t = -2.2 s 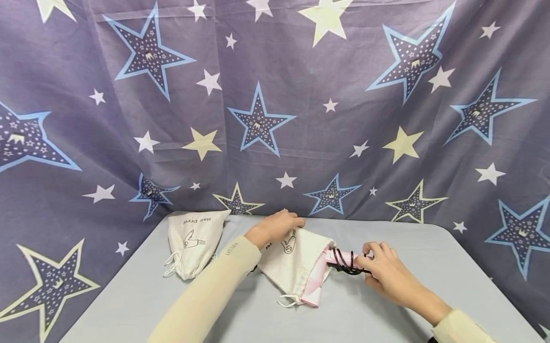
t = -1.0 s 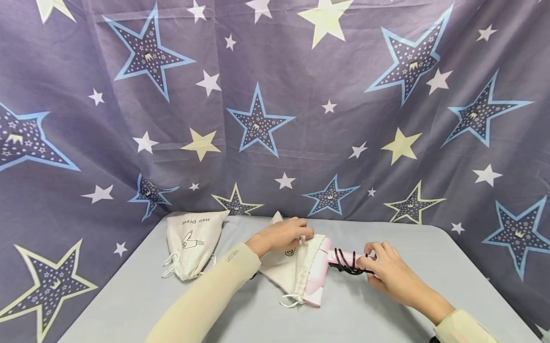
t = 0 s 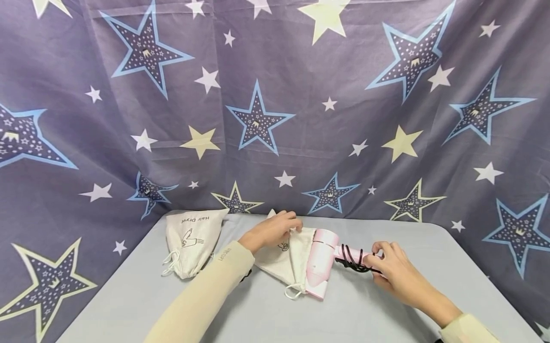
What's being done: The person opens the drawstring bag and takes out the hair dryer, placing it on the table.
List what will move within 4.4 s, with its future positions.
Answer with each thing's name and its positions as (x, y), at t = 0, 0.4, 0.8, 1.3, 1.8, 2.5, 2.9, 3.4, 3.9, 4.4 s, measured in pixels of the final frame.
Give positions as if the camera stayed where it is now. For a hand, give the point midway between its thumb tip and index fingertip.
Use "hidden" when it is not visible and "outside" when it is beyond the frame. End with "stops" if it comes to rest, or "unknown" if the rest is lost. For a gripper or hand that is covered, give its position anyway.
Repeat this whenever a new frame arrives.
pink hair dryer: (335, 252) (337, 252) (336, 251) (336, 252) (346, 254) (376, 237) (396, 231) (418, 231) stops
cream drawstring bag: (283, 255) (287, 265) (277, 242) (277, 245) (279, 245) (283, 247) stops
left hand: (286, 231) (291, 248) (292, 283) (290, 281) (288, 284) (290, 285) stops
right hand: (363, 268) (363, 268) (363, 266) (362, 267) (373, 269) (400, 259) (412, 253) (425, 250) (426, 252) (426, 255)

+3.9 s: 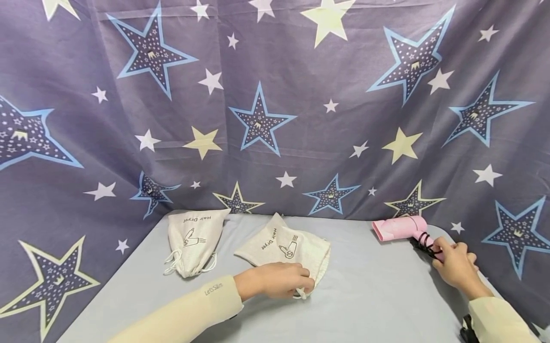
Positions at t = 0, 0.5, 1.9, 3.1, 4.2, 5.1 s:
cream drawstring bag: (284, 249) (284, 249) (285, 247) (286, 246) (300, 246) (320, 247)
left hand: (292, 288) (292, 288) (291, 280) (290, 277) (302, 276) (321, 279)
right hand: (426, 253) (425, 255) (339, 242) (319, 245) (340, 248) (359, 251)

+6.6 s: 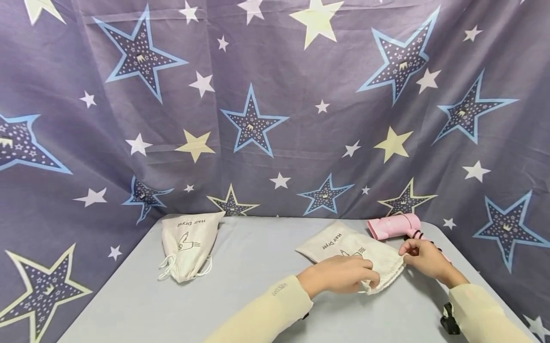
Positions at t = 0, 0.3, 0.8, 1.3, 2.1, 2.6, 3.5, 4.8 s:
cream drawstring bag: (189, 243) (189, 243) (189, 243) (189, 243) (189, 243) (195, 241) (195, 241) (202, 243)
left hand: (356, 285) (359, 289) (343, 287) (300, 262) (235, 231) (198, 229) (194, 234) (212, 237)

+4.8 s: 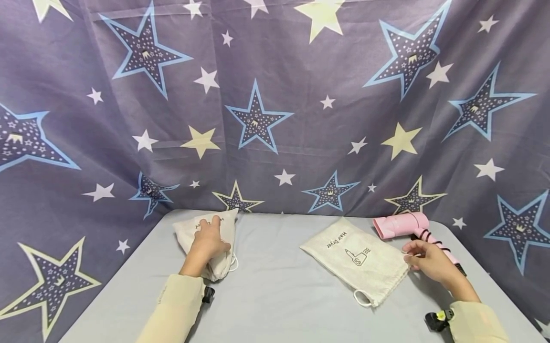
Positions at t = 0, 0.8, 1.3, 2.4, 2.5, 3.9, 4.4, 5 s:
cream drawstring bag: (206, 239) (222, 243) (236, 245) (253, 252) (255, 252) (275, 264) stops
left hand: (217, 233) (234, 234) (246, 240) (263, 245) (265, 247) (287, 258) (284, 260) (275, 285)
right hand: (395, 255) (395, 255) (395, 255) (394, 255) (395, 255) (395, 256) (393, 252) (380, 249)

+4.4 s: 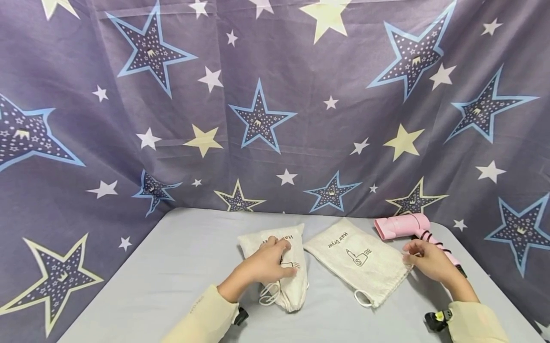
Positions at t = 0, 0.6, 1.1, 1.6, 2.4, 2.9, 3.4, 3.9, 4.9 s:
cream drawstring bag: (277, 263) (277, 263) (279, 262) (277, 262) (284, 253) (286, 245) (287, 236) (289, 235) (292, 237)
left hand: (285, 259) (276, 284) (278, 282) (276, 277) (277, 251) (273, 236) (279, 236) stops
right hand: (395, 253) (381, 250) (355, 258) (338, 266) (301, 261) (290, 248) (288, 234) (290, 233) (293, 232)

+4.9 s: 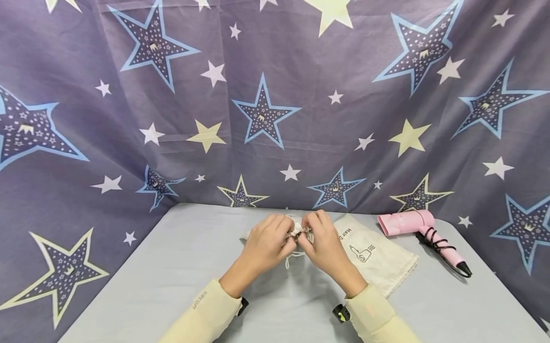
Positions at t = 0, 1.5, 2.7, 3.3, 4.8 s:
left hand: (282, 232) (275, 226) (269, 227) (268, 226) (260, 226)
right hand: (297, 229) (299, 225) (307, 225) (308, 223) (312, 224)

